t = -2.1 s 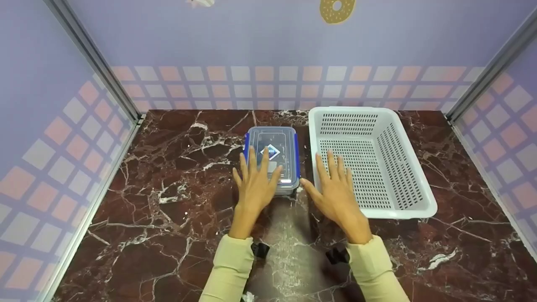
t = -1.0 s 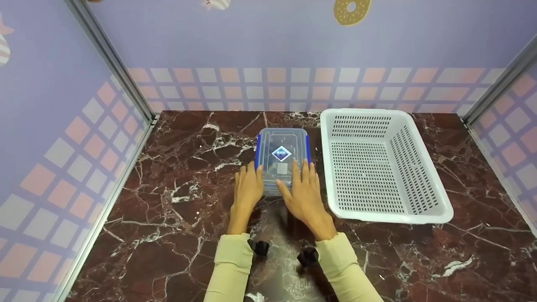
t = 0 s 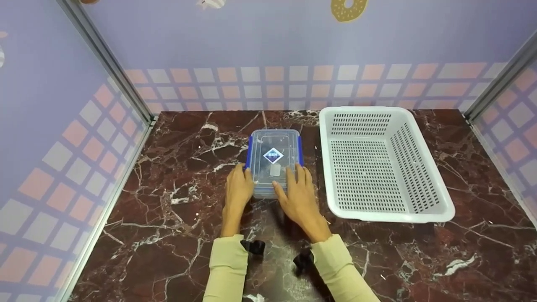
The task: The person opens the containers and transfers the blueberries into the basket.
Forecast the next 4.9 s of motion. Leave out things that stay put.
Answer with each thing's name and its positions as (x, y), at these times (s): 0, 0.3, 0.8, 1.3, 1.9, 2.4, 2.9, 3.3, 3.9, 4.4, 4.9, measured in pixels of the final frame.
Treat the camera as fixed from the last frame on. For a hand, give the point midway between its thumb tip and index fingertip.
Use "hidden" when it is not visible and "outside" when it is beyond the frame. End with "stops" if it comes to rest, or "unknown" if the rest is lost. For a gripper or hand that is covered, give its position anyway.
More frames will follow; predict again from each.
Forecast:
left hand: (244, 163) (245, 162) (239, 162) (238, 165) (238, 164) (234, 169) (234, 167) (233, 163) (246, 159) (242, 159) (239, 156)
right hand: (278, 171) (290, 164) (295, 161) (295, 160) (295, 160) (295, 161) (299, 165) (297, 160) (287, 161) stops

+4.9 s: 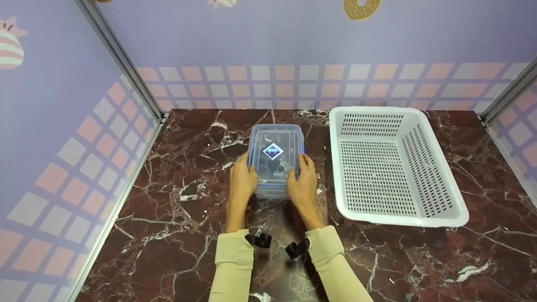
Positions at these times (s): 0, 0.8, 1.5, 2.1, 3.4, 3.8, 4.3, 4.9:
clear plastic lid with diamond label: (274, 154) (257, 150) (236, 153) (223, 158) (220, 172) stops
left hand: (247, 155) (231, 153) (215, 150) (200, 154) (200, 166) (201, 167) (203, 170) (199, 162)
right hand: (293, 158) (276, 154) (250, 159) (232, 164) (223, 185) (224, 187) (224, 189) (213, 180)

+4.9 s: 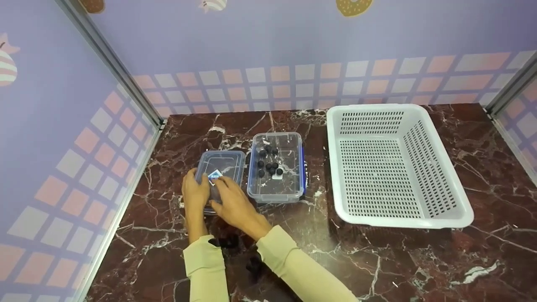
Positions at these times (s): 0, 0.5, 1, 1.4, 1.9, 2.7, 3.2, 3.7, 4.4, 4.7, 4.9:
blueberry: (279, 172) (279, 172) hidden hidden hidden hidden hidden hidden (287, 136) (303, 124) (315, 119)
left hand: (197, 168) (213, 160) (243, 165) (249, 168) stops
right hand: (210, 187) (227, 169) (251, 158) (264, 160) (273, 165) (275, 166) (272, 165) (268, 158) (284, 134) (301, 122) (313, 119)

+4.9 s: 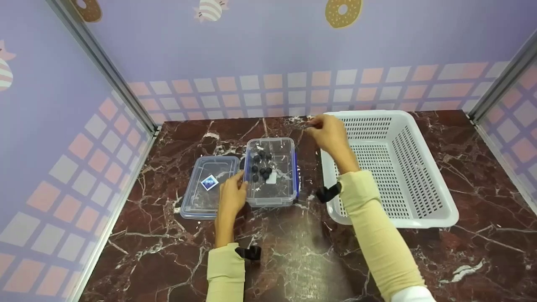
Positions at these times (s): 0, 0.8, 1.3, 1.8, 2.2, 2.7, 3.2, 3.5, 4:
blueberry: (307, 125) (337, 136) (342, 145) (343, 153) (342, 154) (342, 153) (336, 153) stops
right hand: (306, 125) (335, 131) (339, 140) (339, 150) (339, 150) (339, 150) (340, 148) (340, 143) (330, 117)

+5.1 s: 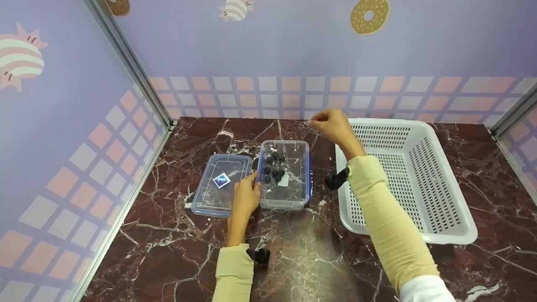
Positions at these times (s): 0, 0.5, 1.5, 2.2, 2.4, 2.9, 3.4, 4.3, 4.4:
right hand: (307, 120) (290, 135) (284, 159) (281, 164) stops

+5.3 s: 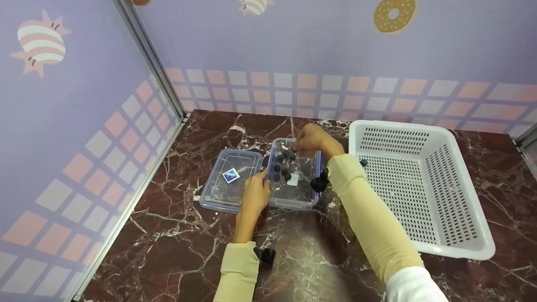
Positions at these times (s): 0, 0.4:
blueberry: (296, 151) (304, 141)
right hand: (292, 146) (302, 138)

